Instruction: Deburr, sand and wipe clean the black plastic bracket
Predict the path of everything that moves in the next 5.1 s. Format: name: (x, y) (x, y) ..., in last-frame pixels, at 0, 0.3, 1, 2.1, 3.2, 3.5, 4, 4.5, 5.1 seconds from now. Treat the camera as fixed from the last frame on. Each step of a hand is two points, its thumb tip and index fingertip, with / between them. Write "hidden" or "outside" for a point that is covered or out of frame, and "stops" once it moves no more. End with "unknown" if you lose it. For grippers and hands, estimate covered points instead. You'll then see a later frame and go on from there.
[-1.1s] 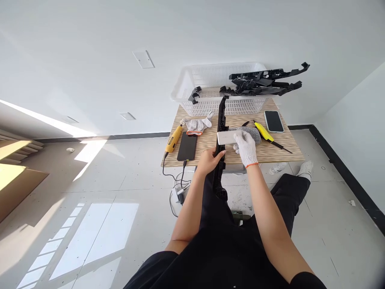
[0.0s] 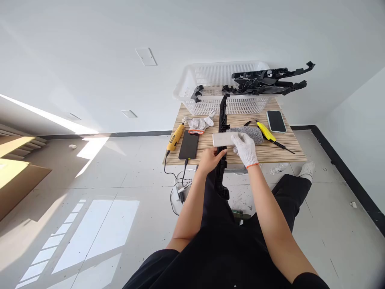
white and green sanding block: (226, 140) (224, 142) (224, 139) (228, 136) (224, 138) (226, 138) (228, 135) (231, 133) (225, 138)
left hand: (227, 150)/(220, 158) (227, 150)/(219, 158) (224, 148)/(217, 158) (223, 149)/(223, 153) (221, 147)/(222, 152) stops

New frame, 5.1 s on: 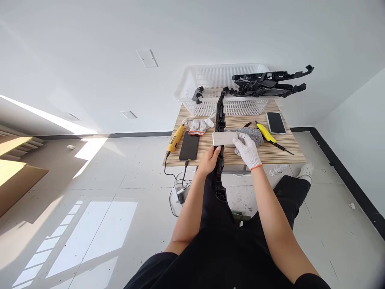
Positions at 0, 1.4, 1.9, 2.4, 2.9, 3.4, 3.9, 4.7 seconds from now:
white and green sanding block: (226, 139) (228, 141) (232, 137) (233, 137) (233, 136) (233, 135) (231, 137) (229, 141)
right hand: (235, 136)/(236, 133) (234, 134)/(237, 141) (238, 132)/(238, 139) stops

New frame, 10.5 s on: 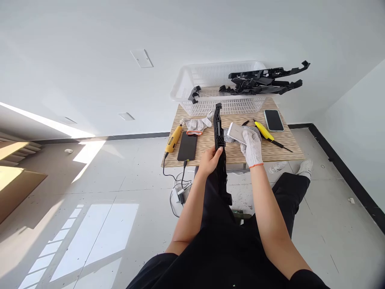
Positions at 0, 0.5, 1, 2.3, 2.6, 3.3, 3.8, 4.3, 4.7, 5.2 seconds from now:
white and green sanding block: (239, 134) (235, 137) (229, 140) (229, 141) (236, 135) (236, 136) (234, 139) stops
left hand: (221, 147)/(219, 156) (227, 152)/(225, 153) stops
right hand: (245, 130)/(244, 130) (239, 135)/(240, 125) (236, 136)/(237, 130) (235, 137)/(241, 139) (236, 135)/(242, 138) (237, 134)/(241, 136) (234, 138)/(240, 139) (236, 136)/(240, 140) stops

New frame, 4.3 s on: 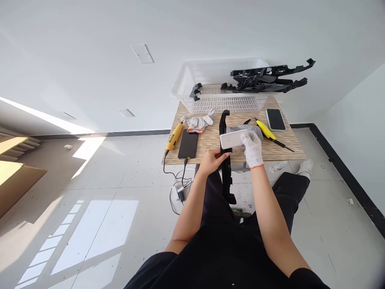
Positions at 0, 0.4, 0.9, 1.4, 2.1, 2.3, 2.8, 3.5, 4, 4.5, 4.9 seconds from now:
white and green sanding block: (234, 139) (233, 138) (235, 138) (234, 138) (234, 138) (229, 141) (228, 141) (228, 141) (239, 135) (249, 125) (235, 140)
right hand: (239, 135)/(242, 139) (240, 134)/(242, 139) (241, 133)/(242, 137) (238, 135)/(240, 139) (239, 134)/(241, 139) (237, 135)/(240, 139) (237, 136)/(240, 140) (238, 135)/(241, 137) (247, 130)/(249, 133) (270, 128)/(256, 127) (245, 137)/(245, 130)

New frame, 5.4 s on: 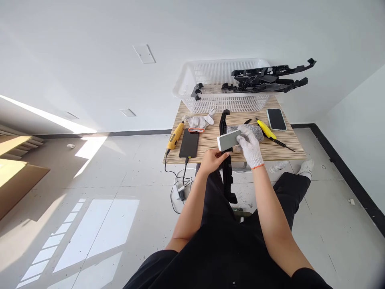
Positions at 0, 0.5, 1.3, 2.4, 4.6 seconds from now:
white and green sanding block: (231, 140) (229, 141) (227, 140) (231, 136) (249, 122)
right hand: (240, 134)/(242, 126) (236, 139)/(236, 135) (235, 137)/(238, 141) (236, 136)/(239, 139) (262, 129)/(252, 132)

